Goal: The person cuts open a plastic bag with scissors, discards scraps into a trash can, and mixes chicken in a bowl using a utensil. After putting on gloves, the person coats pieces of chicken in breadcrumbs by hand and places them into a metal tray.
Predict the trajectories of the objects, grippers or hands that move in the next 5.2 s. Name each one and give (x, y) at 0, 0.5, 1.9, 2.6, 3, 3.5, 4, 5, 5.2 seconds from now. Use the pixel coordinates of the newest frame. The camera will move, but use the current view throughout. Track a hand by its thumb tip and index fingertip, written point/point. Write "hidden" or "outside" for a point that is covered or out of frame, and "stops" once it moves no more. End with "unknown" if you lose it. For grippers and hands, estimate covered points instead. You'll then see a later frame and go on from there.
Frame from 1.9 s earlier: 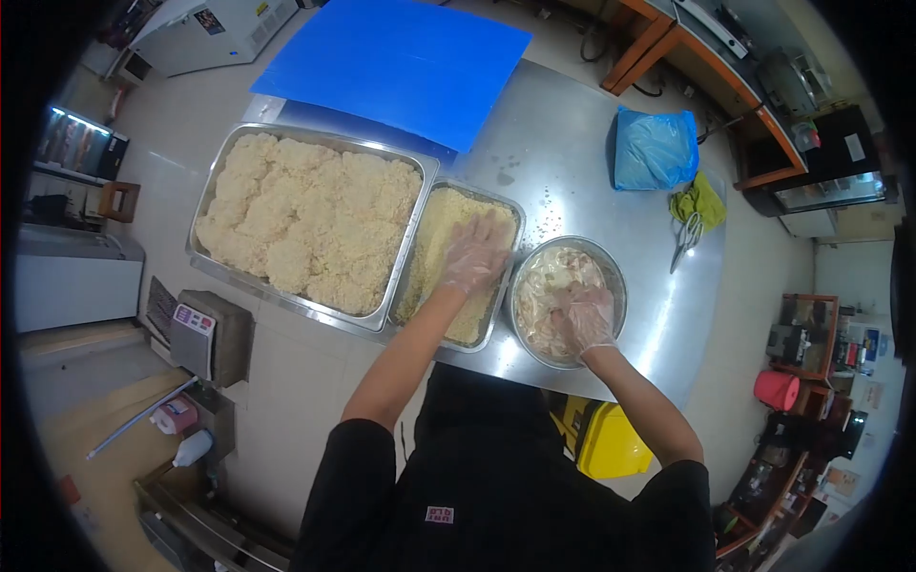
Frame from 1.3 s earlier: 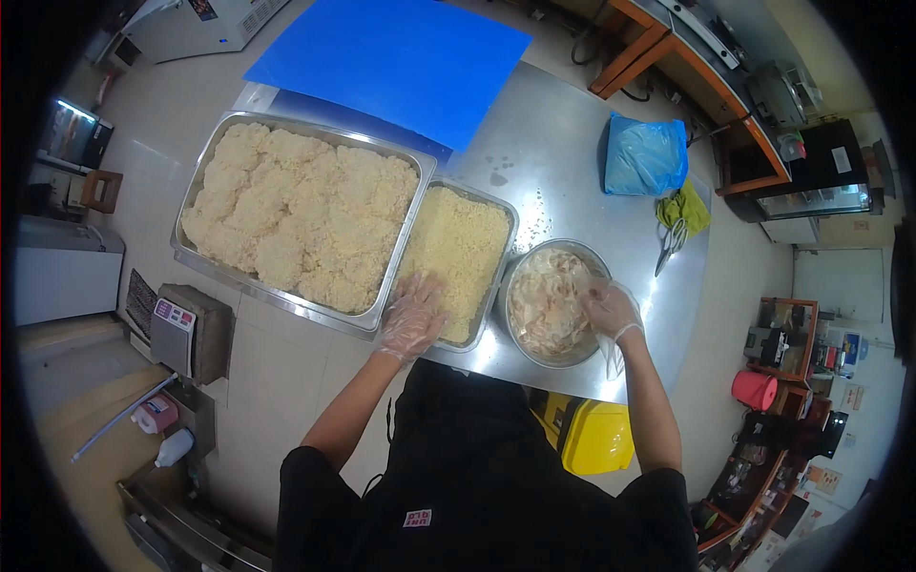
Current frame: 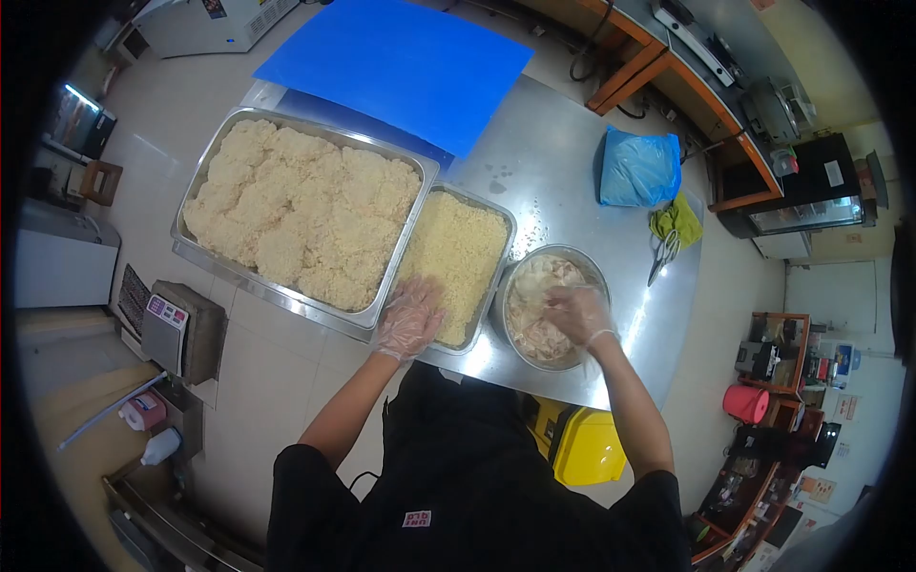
chicken piece: (535, 292) (539, 287) (561, 298) (563, 299) (560, 288) (449, 250) stops
left hand: (442, 312)/(439, 287) (467, 288)/(462, 254) (477, 295)/(472, 258) (458, 334)/(409, 283) (460, 334)/(406, 284) (458, 332)/(407, 280) (445, 289)/(419, 261) (448, 280)/(432, 251) (473, 268)/(448, 237)
right hand: (548, 308)/(547, 296) (552, 277)/(554, 265) (581, 297)/(588, 279) (584, 301)/(588, 284) (583, 295)/(586, 276) (492, 290)/(487, 276) (567, 322)/(574, 302) (560, 335)/(567, 310) (560, 334)/(568, 310)

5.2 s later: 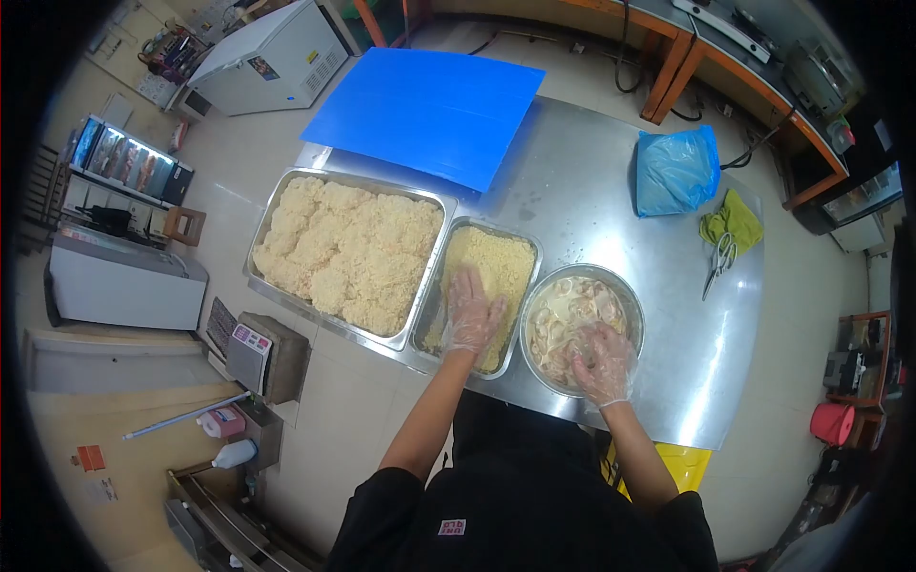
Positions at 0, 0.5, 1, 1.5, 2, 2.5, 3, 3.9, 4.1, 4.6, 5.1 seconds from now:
chicken piece: (477, 282) (479, 287) (481, 291) (482, 268) (479, 282) (467, 288) (467, 295) (350, 266) hidden hidden hidden
left hand: (498, 295)/(470, 266) (504, 308)/(492, 266) (486, 307)/(492, 274) (511, 266)/(502, 241) (507, 285)/(497, 261) (477, 289)/(464, 277) (460, 298)/(452, 282) (363, 261)/(345, 238) (426, 292)/(411, 264) (470, 331)/(465, 313) (473, 330)/(468, 315)
right hand: (578, 356)/(585, 332) (579, 356)/(584, 332) (580, 357)/(587, 335) (580, 356)/(586, 334) (579, 356)/(586, 333) (579, 355)/(584, 335) (581, 354)/(586, 333) (592, 350)/(597, 331) (579, 344)/(583, 327) (547, 333)/(558, 325) (552, 324)/(564, 311)

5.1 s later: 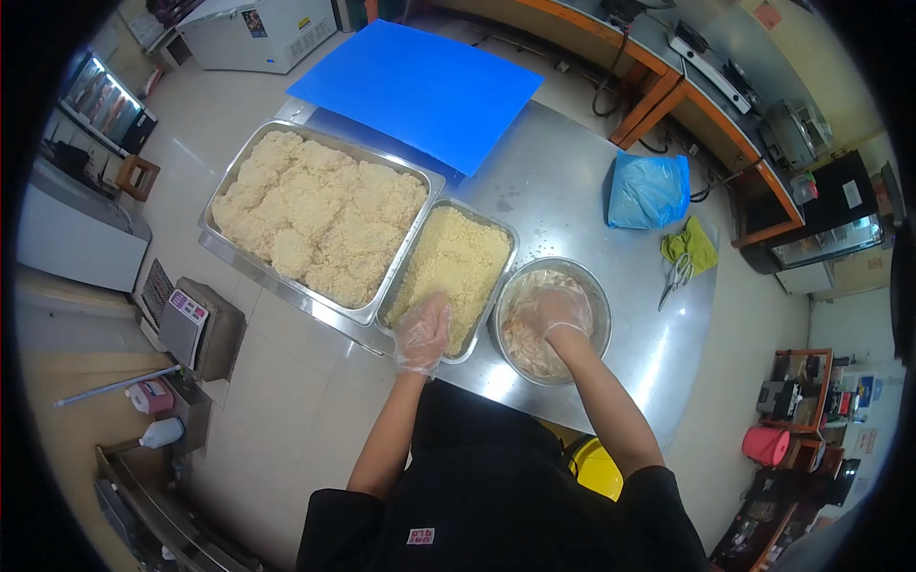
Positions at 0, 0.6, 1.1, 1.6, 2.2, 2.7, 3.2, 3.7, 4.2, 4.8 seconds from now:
chicken piece: hidden hidden hidden hidden (531, 299) (538, 301) (522, 316) (546, 305) (541, 305) (550, 305)
left hand: (446, 310)/(441, 295) (437, 317)/(435, 299) (446, 310)/(445, 298) (444, 313)/(442, 299) (480, 306)/(476, 278) (487, 270)/(487, 238) (457, 308)/(459, 278) (476, 314)/(473, 282) (448, 319)/(435, 288) (447, 313)/(429, 284)
right hand: (528, 311)/(538, 301) (562, 308)/(568, 298) (520, 321)/(524, 322) (540, 322)/(541, 303) (540, 309)/(540, 296) (556, 301)/(558, 290) (533, 333)/(532, 322) (553, 310)/(559, 294) (551, 314)/(556, 302) (572, 316)/(580, 297)

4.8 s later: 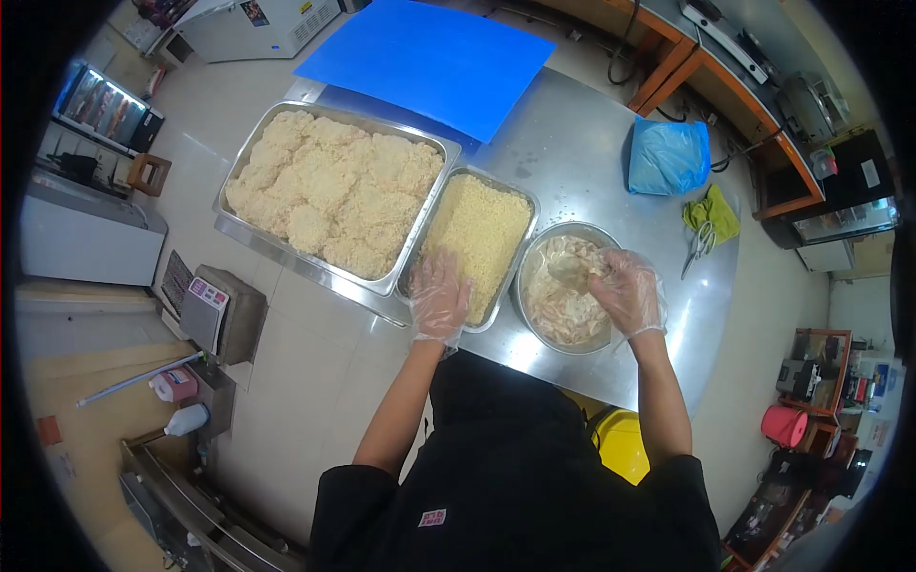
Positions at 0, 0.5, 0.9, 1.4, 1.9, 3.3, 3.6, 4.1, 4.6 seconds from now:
chicken piece: (572, 272) (573, 255) (491, 219) (475, 231) (473, 235) (483, 231) (480, 220) (482, 223) (475, 229)
left hand: (467, 281)/(449, 253) (486, 292)/(436, 246) (485, 295)/(434, 248) (465, 250)/(451, 216) (474, 262)/(457, 232) (486, 245)/(494, 216) (505, 218)/(503, 188) (497, 239)/(494, 215) (498, 232)/(495, 205)
right hand: (595, 281)/(602, 262) (602, 255)/(605, 231) (513, 250)/(519, 237) (582, 300)/(590, 286) (573, 307)/(581, 293) (582, 313)/(589, 298) (584, 314)/(591, 299) (584, 312)/(589, 297) (576, 306)/(580, 292)

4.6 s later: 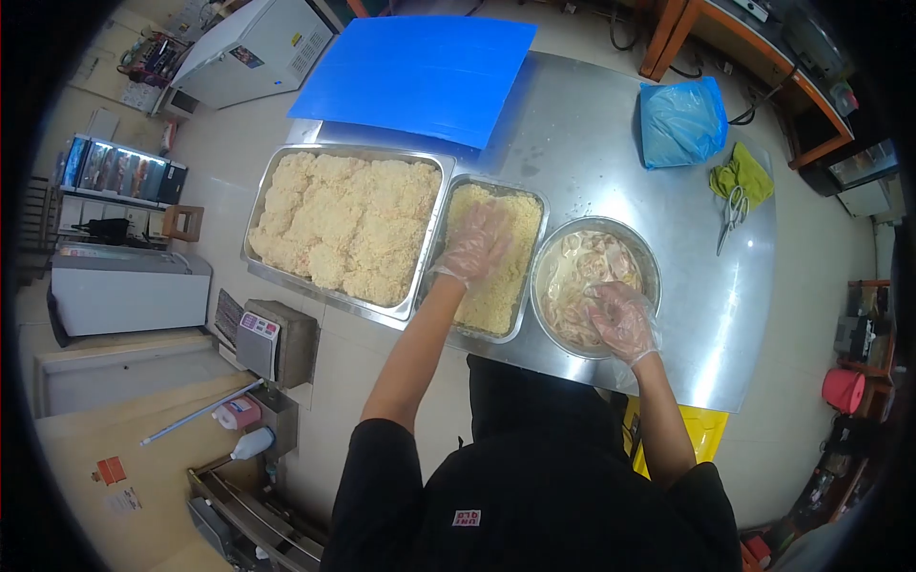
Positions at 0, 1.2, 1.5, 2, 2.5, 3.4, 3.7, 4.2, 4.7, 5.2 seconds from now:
chicken piece: (484, 240) (331, 223) (345, 216) hidden hidden hidden hidden hidden hidden hidden
left hand: (507, 240)/(501, 211) (345, 195)/(332, 186) (360, 205)/(352, 212) (485, 295)/(486, 274) (474, 295)/(478, 284) (471, 294)/(475, 286) stops
right hand: (591, 310)/(596, 294) (600, 323)/(605, 305) (607, 333)/(612, 316) (593, 314)/(594, 306) (603, 309)/(607, 296) (598, 311)/(596, 296) (581, 312)/(592, 295) (582, 308)/(592, 295) (575, 283)/(589, 275) (557, 309)/(568, 297)

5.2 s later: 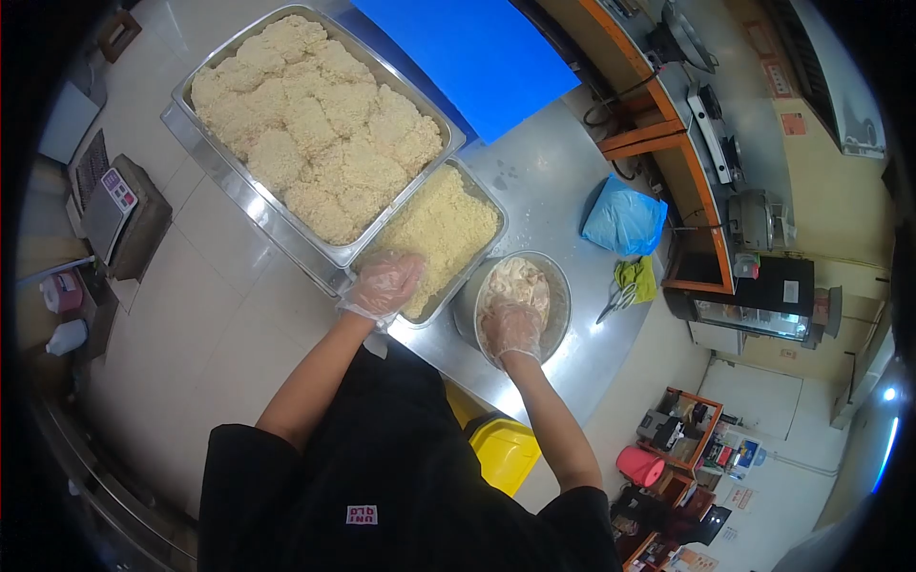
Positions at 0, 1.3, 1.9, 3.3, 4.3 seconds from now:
chicken piece: (504, 307) (493, 308) (536, 311) (452, 223) hidden
left hand: (418, 269)/(417, 262) (459, 271)/(470, 250) (470, 228)/(473, 188) (440, 249)/(428, 209) (467, 241)/(462, 198)
right hand: (489, 317)/(496, 309) (493, 319)/(499, 307) (547, 326)/(555, 306) (532, 333)/(541, 314) unknown

